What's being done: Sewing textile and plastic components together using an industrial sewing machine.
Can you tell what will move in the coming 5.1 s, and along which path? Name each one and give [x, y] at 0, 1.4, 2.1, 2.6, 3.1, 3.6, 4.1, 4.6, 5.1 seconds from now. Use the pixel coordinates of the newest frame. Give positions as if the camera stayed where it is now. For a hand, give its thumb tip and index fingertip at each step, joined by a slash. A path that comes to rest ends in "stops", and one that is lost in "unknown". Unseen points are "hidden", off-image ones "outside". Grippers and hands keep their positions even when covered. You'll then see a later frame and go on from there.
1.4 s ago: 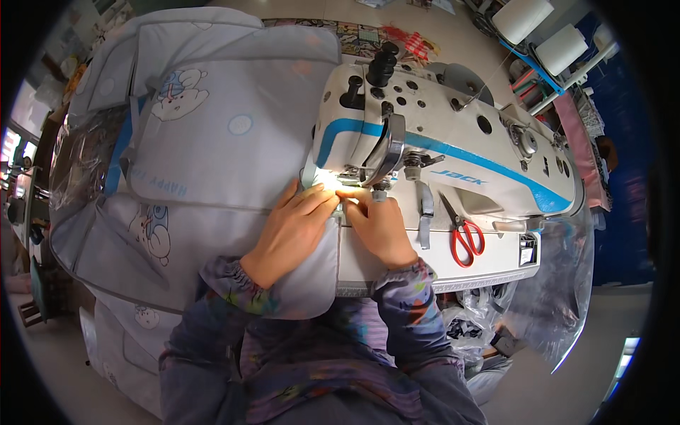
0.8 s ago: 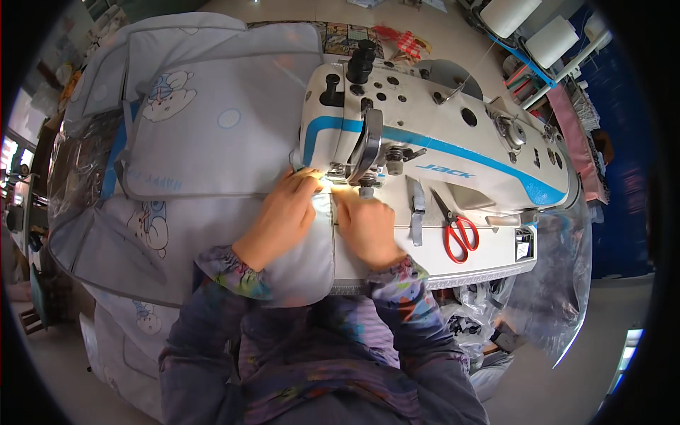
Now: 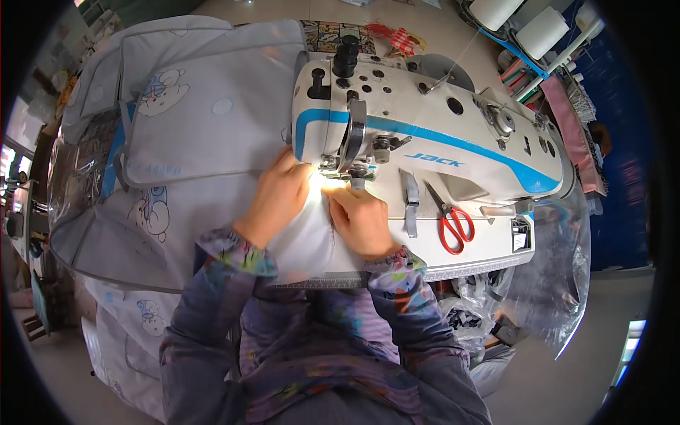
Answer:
grey bear-print fabric cover with clear plastic panel: [200, 165] [192, 168] [183, 185] [202, 211] [199, 201] [200, 192] [207, 184] [204, 205] [197, 213]
left hand: [302, 186]/[308, 175] [276, 233]/[284, 219] [260, 243]/[264, 229] [301, 266]/[309, 240] [311, 241]/[316, 216] [312, 211]/[312, 200] [280, 164]/[291, 154] [247, 336]/[245, 319] [120, 283]/[121, 285]
right hand: [338, 202]/[331, 192] [326, 230]/[320, 200] [282, 343]/[269, 329] [333, 253]/[333, 213] [339, 227]/[330, 188] [347, 207]/[334, 193] [323, 212]/[324, 183] [323, 204]/[325, 176] [319, 211]/[322, 184]

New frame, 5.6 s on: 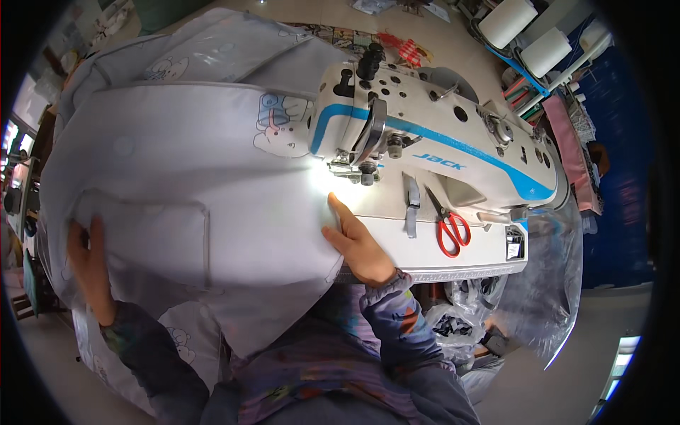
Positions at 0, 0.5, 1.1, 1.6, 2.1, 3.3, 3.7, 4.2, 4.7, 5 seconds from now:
grey bear-print fabric cover with clear plastic panel: [202, 181] [203, 172] [204, 168] [213, 171] [205, 187] [187, 178] [193, 182] [191, 208] stops
short grey strap with black buckle: [411, 206] [411, 206] [411, 206] [415, 197] [352, 246] [316, 311] [335, 303] [342, 249] [330, 246] [327, 244]
left hand: [89, 224]/[82, 222] [109, 158]/[97, 181] [149, 110]/[129, 121] [153, 143]/[149, 145] [351, 253]/[346, 224] [39, 164]/[33, 165] [79, 168]/[61, 173] [322, 240]/[326, 248] [318, 244]/[320, 249] [321, 242]/[322, 238]
right hand: [325, 230]/[328, 199] [316, 271]/[318, 228] [305, 291]/[306, 258] [410, 206]/[421, 199] [368, 232]/[353, 231] [307, 312]/[303, 311] [331, 299]/[333, 293] [361, 242]/[360, 237] [334, 244]/[329, 242] [343, 239]/[334, 239]

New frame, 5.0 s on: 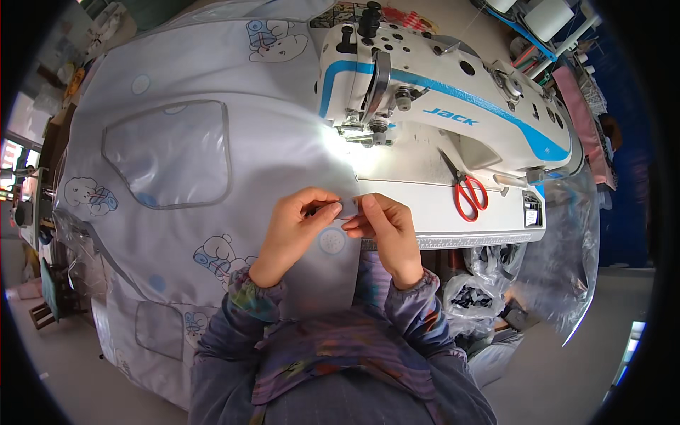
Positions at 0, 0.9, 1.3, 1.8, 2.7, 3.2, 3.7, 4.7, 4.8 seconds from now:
grey bear-print fabric cover with clear plastic panel: [202, 181] [208, 182] [210, 182] [208, 172] [215, 160] [212, 148] [207, 147] [184, 123] [183, 123]
short grey strap with black buckle: [342, 208] [347, 175] [309, 181] [304, 164] [299, 90] [298, 56] stops
left hand: [336, 208]/[338, 204] [336, 189]/[341, 178] [346, 200]/[345, 181] [338, 195]/[343, 171] [330, 162]/[337, 151] [348, 253]/[364, 236] [269, 292]/[286, 275] [263, 198]/[275, 188] [263, 197]/[275, 186]
right hand: [358, 204]/[350, 204] [361, 195]/[370, 185] [318, 285]/[317, 248] [333, 264]/[326, 238] [361, 160]/[348, 147] [355, 171]/[348, 154] [351, 179]/[341, 155] [354, 173]/[342, 154] [354, 173]/[342, 154]

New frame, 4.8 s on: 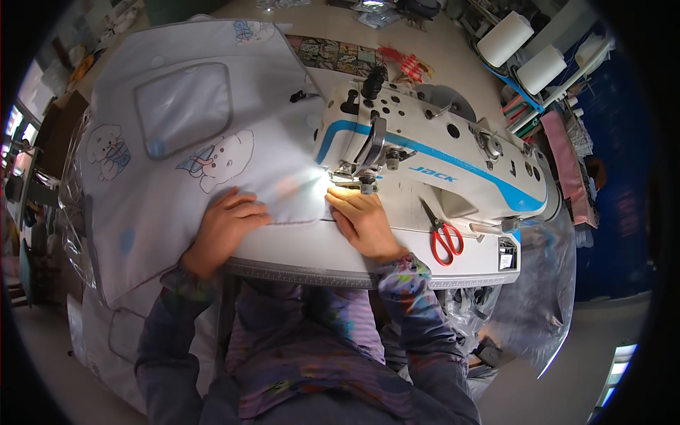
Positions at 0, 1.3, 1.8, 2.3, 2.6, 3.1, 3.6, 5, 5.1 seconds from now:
grey bear-print fabric cover with clear plastic panel: [191, 149] [196, 173] [207, 209] [216, 197] [223, 202] [224, 202] [183, 214] [196, 179] [196, 177]
left hand: [253, 228]/[266, 219] [312, 229]/[321, 209] [331, 243]/[329, 209] [274, 186]/[273, 171] [122, 198]/[113, 195] [141, 175]/[144, 185] [69, 287]/[61, 282] [331, 229]/[330, 198] [330, 231]/[329, 200]
right hand: [340, 214]/[331, 196] [240, 354]/[227, 349] [287, 384]/[271, 367] [290, 352]/[277, 335] [291, 344]/[281, 325] [304, 342]/[293, 325] [282, 365]/[270, 357] [273, 318]/[264, 312] [274, 318]/[264, 315]

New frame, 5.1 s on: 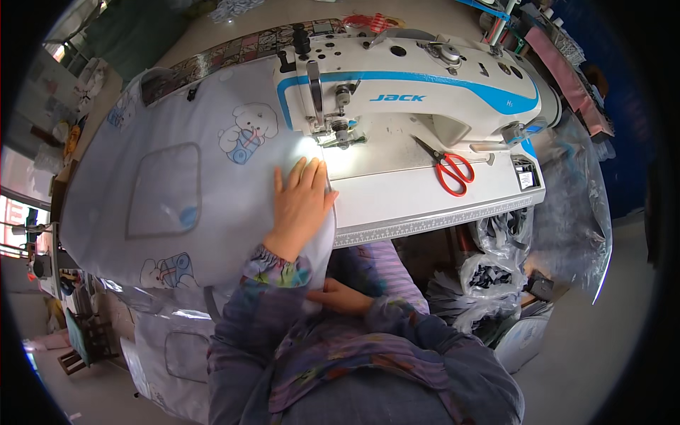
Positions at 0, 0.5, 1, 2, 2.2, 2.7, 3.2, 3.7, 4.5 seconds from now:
grey bear-print fabric cover with clear plastic panel: [197, 184] [198, 174] [196, 169] [195, 158] [196, 155] [187, 155] [185, 157] [187, 166] [192, 171]
left hand: [334, 194]/[323, 164] [337, 206]/[327, 174] [335, 200]/[325, 167] [323, 192]/[324, 166] [312, 188]/[318, 164] [297, 177]/[311, 157] [302, 170]/[315, 153] [306, 166]/[312, 160] [203, 271]/[194, 256]
right hand: [306, 295]/[297, 295] [317, 279]/[306, 280] [314, 288]/[303, 286] [304, 281]/[301, 285] [309, 274]/[306, 273] [329, 168]/[315, 161] [325, 170]/[321, 156] [270, 300]/[257, 284] [318, 307]/[322, 310]

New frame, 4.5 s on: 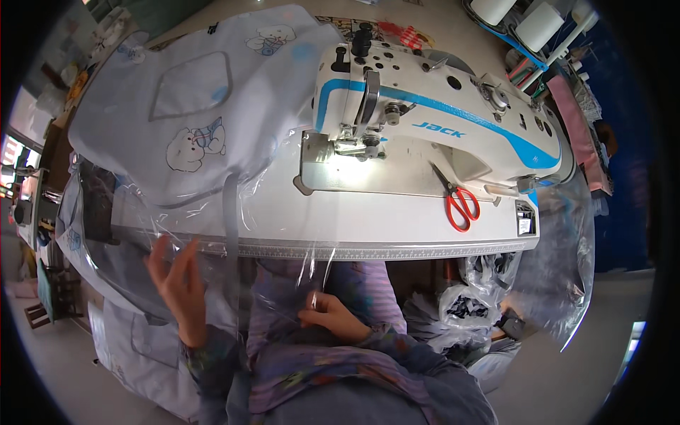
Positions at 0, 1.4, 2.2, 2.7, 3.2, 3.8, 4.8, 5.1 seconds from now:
grey bear-print fabric cover with clear plastic panel: [197, 149] [194, 162] [193, 174] [189, 175] [184, 180] [180, 185] [187, 161] [185, 160]
left hand: [190, 259]/[183, 242] [158, 342]/[156, 337] [158, 325]/[162, 335] [155, 285]/[158, 292] [322, 302]/[329, 293] [317, 271]/[324, 248] [324, 197]/[333, 179] [320, 188]/[331, 171]
right hand: [302, 314]/[306, 317] [298, 312]/[298, 310] [308, 337]/[307, 337] [307, 329]/[306, 325] [306, 312]/[298, 305] [298, 320]/[290, 312] [323, 250]/[324, 226] [348, 186]/[350, 167]

